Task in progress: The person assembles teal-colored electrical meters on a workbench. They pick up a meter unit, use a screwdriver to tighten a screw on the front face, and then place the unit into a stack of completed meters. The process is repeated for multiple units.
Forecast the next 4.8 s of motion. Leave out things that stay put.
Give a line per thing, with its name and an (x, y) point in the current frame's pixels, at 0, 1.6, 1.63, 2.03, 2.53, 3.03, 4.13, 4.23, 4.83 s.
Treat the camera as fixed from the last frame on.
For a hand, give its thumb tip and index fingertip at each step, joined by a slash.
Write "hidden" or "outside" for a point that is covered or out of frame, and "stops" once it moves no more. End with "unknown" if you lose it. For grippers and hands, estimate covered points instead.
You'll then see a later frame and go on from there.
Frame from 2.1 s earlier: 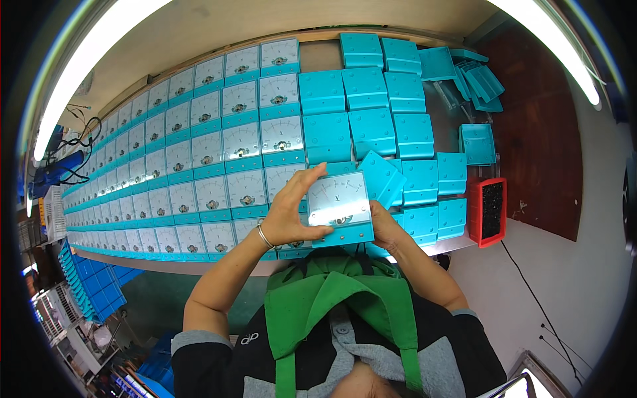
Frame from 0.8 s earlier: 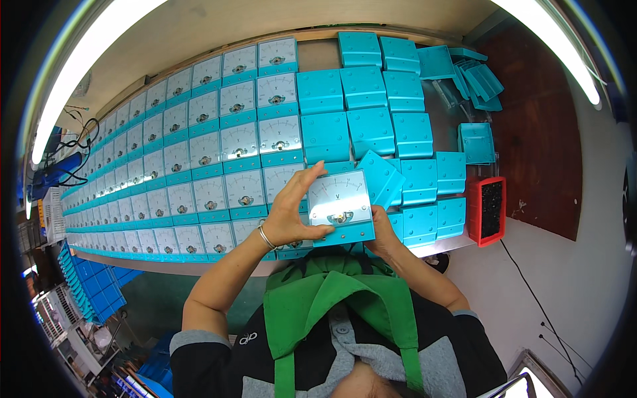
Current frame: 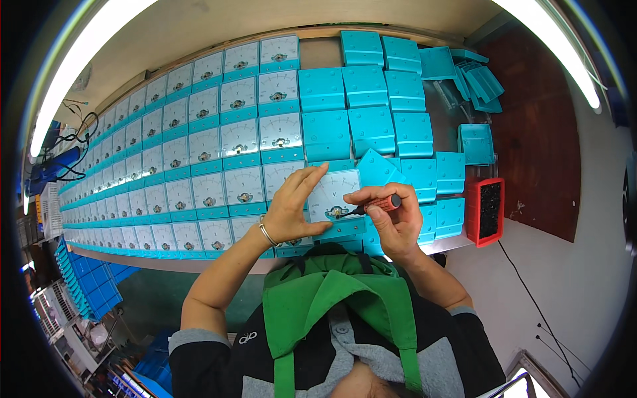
red-handled screwdriver: (377, 206) (365, 223) (365, 223) (366, 219) (366, 215) (362, 215) (391, 208) (411, 190) hidden
right hand: (371, 210)/(378, 190) (349, 228)/(358, 214) (350, 227)/(358, 214) (351, 222)/(359, 209) (352, 219)/(361, 204) (349, 222)/(353, 206) (386, 206)/(393, 193) (404, 187)/(406, 180) (349, 225)/(343, 217)

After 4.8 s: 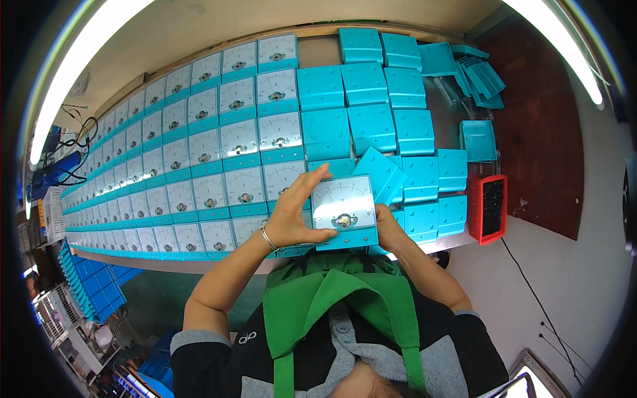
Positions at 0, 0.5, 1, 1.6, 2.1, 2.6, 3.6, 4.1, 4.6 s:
red-handled screwdriver: hidden hidden (382, 200) (375, 210) (369, 230) (361, 231) (360, 234) (358, 236) (385, 215)
right hand: (350, 224)/(344, 216) (350, 225)/(345, 216) (372, 203)/(369, 193) (368, 215)/(371, 194) (343, 237)/(369, 220) (345, 241)/(348, 222) (340, 245)/(354, 224) (341, 245)/(351, 229) (367, 221)/(376, 205)

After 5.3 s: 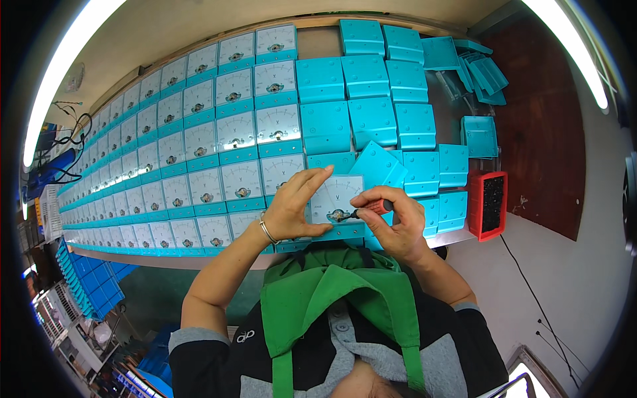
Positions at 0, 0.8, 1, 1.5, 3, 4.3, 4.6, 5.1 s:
red-handled screwdriver: (368, 209) (402, 195) (380, 205) hidden (390, 191) (371, 211) (370, 225) (367, 223)
left hand: (326, 224)/(330, 166) (326, 225)/(327, 162) (329, 222)/(320, 154) (331, 228)/(327, 158) (324, 221)/(321, 160) (327, 224)/(327, 166) (329, 225)/(328, 168) (328, 227)/(330, 172)
right hand: (357, 213)/(364, 197) (397, 190)/(396, 185) (366, 208)/(362, 200) (351, 223)/(346, 211) (382, 194)/(379, 181) (358, 219)/(363, 199) (346, 238)/(371, 214) (343, 258)/(330, 241)

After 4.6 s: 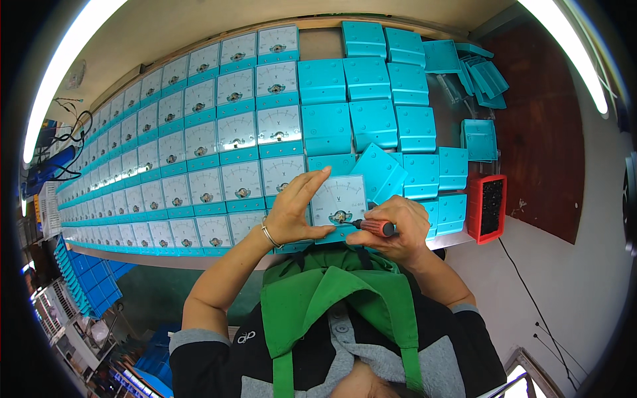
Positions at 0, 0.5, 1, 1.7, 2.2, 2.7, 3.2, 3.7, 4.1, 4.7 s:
teal voltmeter with white dial: (338, 207) (338, 209) (337, 207) (337, 208) (331, 196) (321, 41) (287, 112) (312, 151) (326, 172) (330, 176)
red-handled screwdriver: (370, 227) (368, 225) (365, 223) (366, 219) (385, 194) hidden hidden hidden hidden hidden
teal plastic back cover: (380, 173) (380, 173) (380, 173) (380, 173) (380, 173) (380, 173) (380, 173) (376, 168) (376, 165) (368, 181)
left hand: (329, 226)/(329, 170) (328, 228)/(331, 173) (327, 229)/(329, 172) (327, 230)/(329, 173) (322, 218)/(306, 155) (287, 141)/(273, 106) (295, 112)/(286, 91) (311, 131)/(302, 125) (346, 194)/(314, 119) (345, 195)/(317, 125)
right hand: (347, 240)/(372, 216) (344, 260)/(331, 243) (350, 230)/(358, 215) (354, 222)/(361, 209) (377, 193)/(374, 193) (331, 61)/(337, 53) (300, 148)/(307, 136) (365, 197)/(370, 160) (373, 193)/(376, 155) (366, 198)/(376, 165)

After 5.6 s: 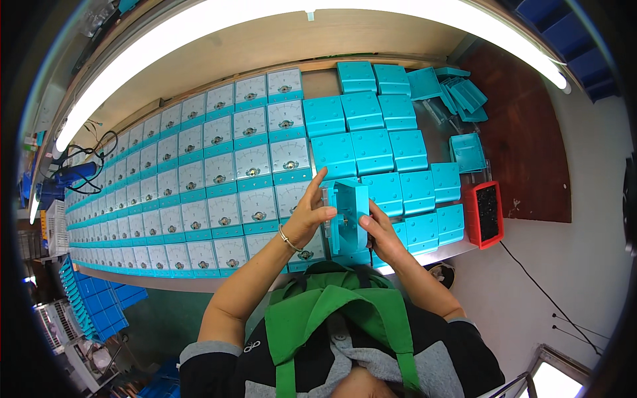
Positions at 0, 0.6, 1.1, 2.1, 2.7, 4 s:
teal voltmeter with white dial: (329, 215) (325, 207) (327, 218) (323, 202) (339, 205) (363, 213)
red-handled screwdriver: hidden (353, 229) (353, 227) (352, 224) (374, 218) hidden
teal plastic back cover: (351, 217) (337, 207) (350, 223) (335, 204) (344, 216) hidden
left hand: (335, 212)/(323, 170) (337, 236)/(322, 176) (335, 219)/(327, 176) (341, 230)/(318, 173) (329, 230)/(318, 200) (336, 214)/(338, 187)
right hand: (359, 217)/(356, 195) (328, 243)/(340, 195) (358, 218)/(355, 197) (326, 240)/(341, 190) (348, 226)/(355, 199) (358, 216)/(327, 231)

